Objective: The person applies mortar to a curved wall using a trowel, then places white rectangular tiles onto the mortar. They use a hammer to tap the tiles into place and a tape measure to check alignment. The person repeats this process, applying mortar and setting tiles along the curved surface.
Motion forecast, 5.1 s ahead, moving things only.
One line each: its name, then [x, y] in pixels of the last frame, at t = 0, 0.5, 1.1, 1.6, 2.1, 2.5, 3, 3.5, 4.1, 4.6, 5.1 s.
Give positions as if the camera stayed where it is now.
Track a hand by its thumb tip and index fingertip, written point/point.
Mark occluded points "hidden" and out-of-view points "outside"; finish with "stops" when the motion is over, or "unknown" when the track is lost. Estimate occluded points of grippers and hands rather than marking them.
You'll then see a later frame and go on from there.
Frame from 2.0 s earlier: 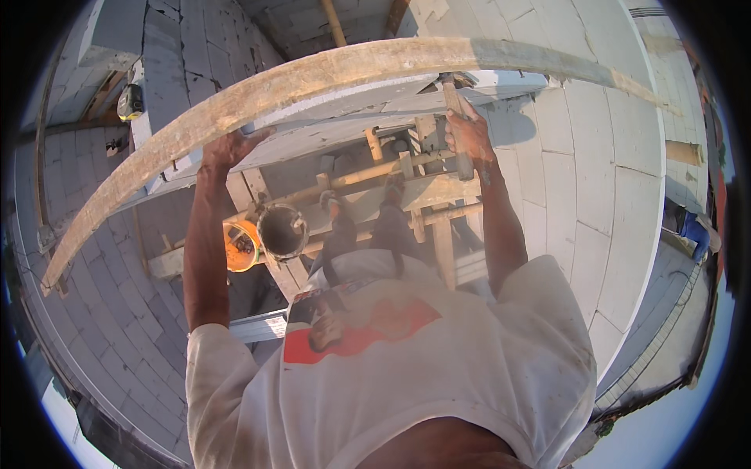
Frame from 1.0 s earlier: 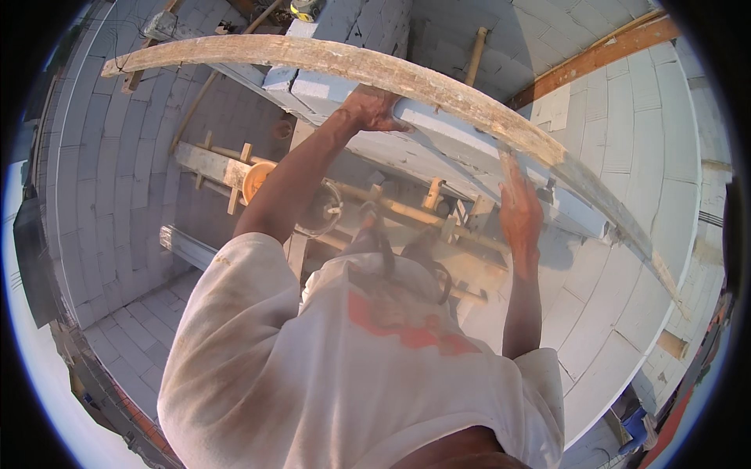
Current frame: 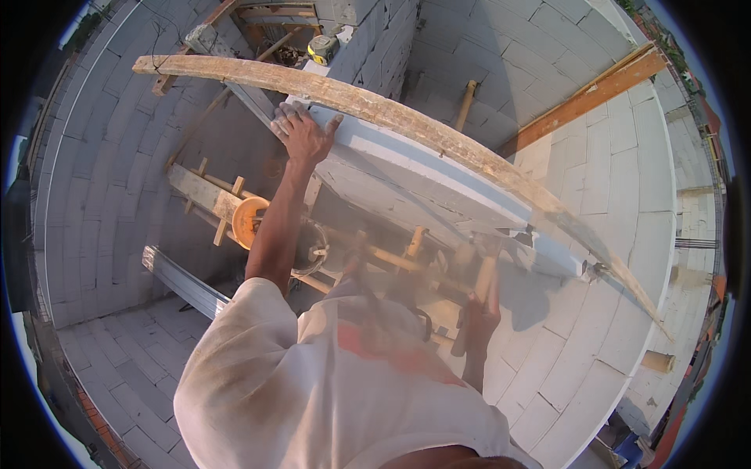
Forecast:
wooden-handled claw hammer: [485, 278] [469, 313] [522, 367] [613, 414] [608, 413] [602, 422] stops
black and yellow tape measure: [322, 49] [325, 43] [392, 84] [458, 137] [491, 193] [497, 196] [497, 202] [481, 193] [453, 284] [467, 288] [437, 225]
left hand: [337, 118]/[295, 105] [345, 61]/[317, 33] [349, 56]/[333, 46] [451, 152]/[451, 123] [487, 205]/[495, 171] [489, 214]/[503, 175] [453, 228]/[456, 191] [453, 219]/[445, 193] [454, 271]/[455, 281] [463, 302]/[470, 285] [441, 246]/[457, 222]
right hand: [471, 297]/[491, 275] [457, 326]/[475, 311] [505, 365]/[511, 366] [604, 425]/[608, 422] [600, 425]/[609, 417] [602, 426]/[613, 419] [507, 326]/[507, 323] [484, 198]/[493, 176] [454, 290]/[469, 267] [472, 293]/[473, 278] [579, 273]/[576, 270]

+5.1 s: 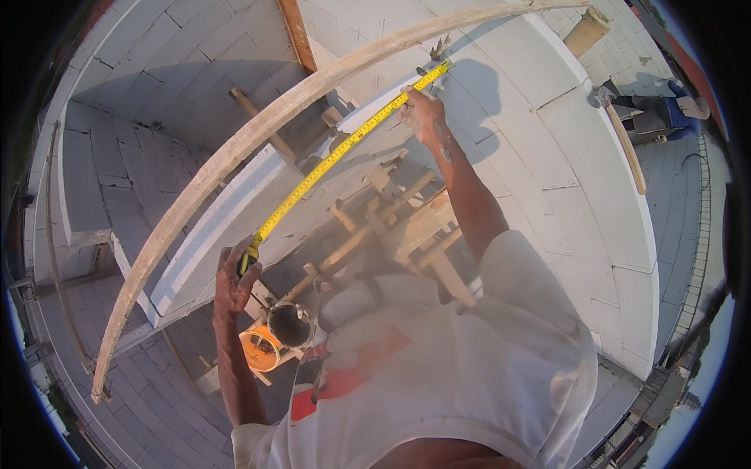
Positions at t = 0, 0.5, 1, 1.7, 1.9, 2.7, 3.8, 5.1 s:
black and yellow tape measure: [246, 260] [244, 218] [246, 219] [332, 235] [355, 224] [557, 32] [568, 34] hidden
left hand: [259, 269]/[250, 240] [253, 229]/[242, 199] [258, 231]/[246, 202] [354, 246]/[314, 216] [375, 247]/[342, 201] [316, 315]/[311, 313] [323, 320]/[319, 318] [333, 324]/[340, 320]
right hand: [409, 90]/[406, 92] [414, 70]/[414, 73] [416, 69]/[416, 71] [342, 234]/[339, 231] [361, 254]/[361, 219] [557, 14]/[563, 30] [560, 40]/[592, 44] [310, 283]/[308, 279]

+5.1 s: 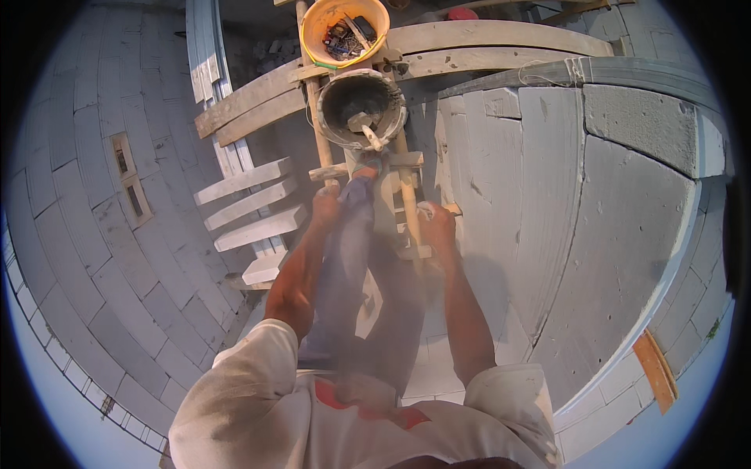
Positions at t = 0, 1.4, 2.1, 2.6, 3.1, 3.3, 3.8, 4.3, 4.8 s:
black mortar bucket: [361, 110] [428, 275] [493, 380] [477, 363] [453, 320] [449, 316] [457, 366] [455, 405] [453, 377]
wooden-handled trowel: [367, 131] hidden [466, 388] [459, 409] [511, 406] [504, 407] [484, 414] [431, 391] [451, 414]
left hand: [335, 184]/[334, 186] [381, 276]/[374, 274] [491, 378]/[505, 376] [474, 367]/[494, 359] [436, 328]/[451, 321] [432, 326]/[442, 320] [458, 372]/[478, 362] [467, 399]/[473, 401] [471, 375]/[483, 372]
right hand: [418, 213]/[422, 206] [447, 318]/[453, 303] [444, 386]/[450, 379] [430, 410]/[425, 399] [482, 404]/[487, 404] [484, 404]/[487, 404] [448, 413]/[460, 412] [399, 388]/[402, 383] [420, 409]/[418, 403]

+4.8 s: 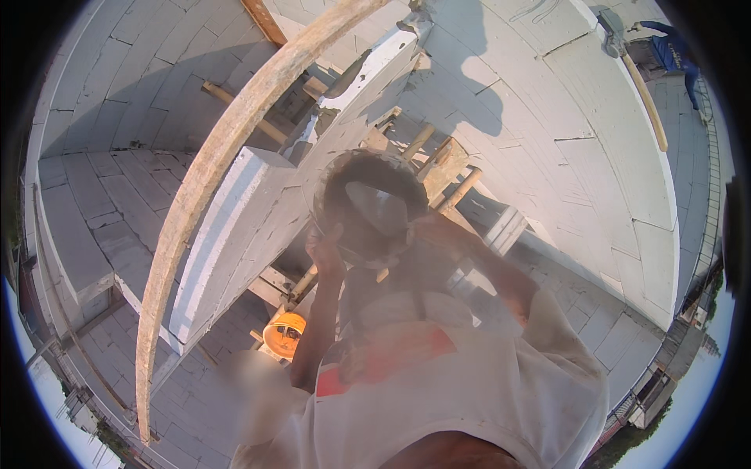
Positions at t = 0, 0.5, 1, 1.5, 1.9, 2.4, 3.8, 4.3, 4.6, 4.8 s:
black mortar bucket: [372, 206] [355, 247] [363, 234] [375, 208] [387, 193] [391, 188] [365, 217] [382, 201] [398, 199] [395, 195]
wooden-handled trowel: [385, 210] [425, 35] [375, 62] [426, 72] [411, 183] hidden [408, 59] [414, 194] [404, 208] [400, 229]
left hand: [339, 228]/[332, 214] [330, 278]/[326, 271] [341, 272]/[337, 262] [351, 236]/[342, 218] [355, 213]/[352, 186] [358, 209]/[357, 185] [342, 246]/[332, 231] [354, 218]/[352, 206] [363, 209]/[366, 193] [362, 205]/[363, 191]
right hand: [412, 229]/[410, 232] [443, 61]/[444, 65] [408, 82]/[404, 73] [430, 104]/[438, 95] [425, 207]/[428, 197] [418, 238]/[415, 235] [406, 106]/[413, 90] [432, 221]/[435, 207] [419, 233]/[419, 225] [410, 251]/[407, 242]

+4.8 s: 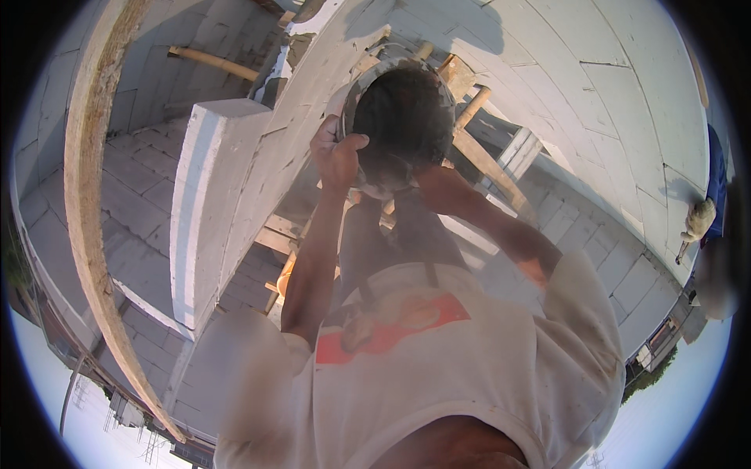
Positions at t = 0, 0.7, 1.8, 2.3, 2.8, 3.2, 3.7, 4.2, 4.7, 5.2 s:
black mortar bucket: [399, 124] [363, 175] [360, 169] [368, 162] [355, 169] [351, 193] [329, 200] [353, 176] [398, 141] [434, 96]
wooden-handled trowel: [408, 163] outside [415, 161] [376, 161] [368, 185] [316, 87] [273, 118] [290, 156] [408, 170] [439, 116]
left hand: [359, 141]/[358, 124] [337, 201]/[327, 189] [332, 199]/[327, 188] [325, 193]/[317, 152] [318, 194]/[308, 179] [325, 223]/[313, 209] [324, 231]/[313, 220] [323, 216]/[318, 201] [382, 158]/[377, 145] [411, 106]/[409, 99]
right hand: [422, 188]/[418, 177] [385, 24]/[384, 19] [421, 170]/[420, 152] [400, 188]/[393, 176] [405, 211]/[402, 200] [347, 117]/[348, 99] [312, 172]/[315, 148] [342, 206]/[353, 177] [406, 173]/[410, 168] [437, 162]/[438, 160]

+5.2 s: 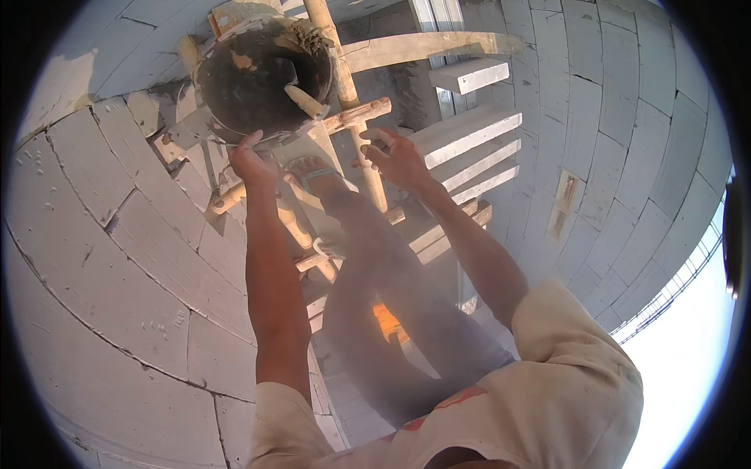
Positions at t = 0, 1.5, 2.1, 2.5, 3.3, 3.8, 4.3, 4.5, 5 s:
black mortar bucket: [263, 80] [276, 93] stops
wooden-handled trowel: [293, 91] [293, 91] [293, 91] [293, 91] [293, 91] [300, 95] [309, 60] [303, 74] [311, 102]
white rectangular block: [467, 136] [482, 159] [467, 254] [437, 305] [273, 260] [263, 255] [274, 262] stops
left hand: [255, 132]/[246, 124] [295, 308]/[293, 304] [423, 342]/[388, 307] [467, 352]/[452, 345] [266, 315]/[241, 291] [263, 308]/[245, 291] [260, 303]/[241, 290] stops
right hand: [372, 154]/[371, 143] [493, 176]/[490, 172] [543, 339]/[558, 299] [504, 409]/[478, 412] [247, 349]/[226, 347] [271, 126]/[278, 106] [306, 86]/[313, 77] [310, 100]/[310, 91] [321, 118]/[317, 114]

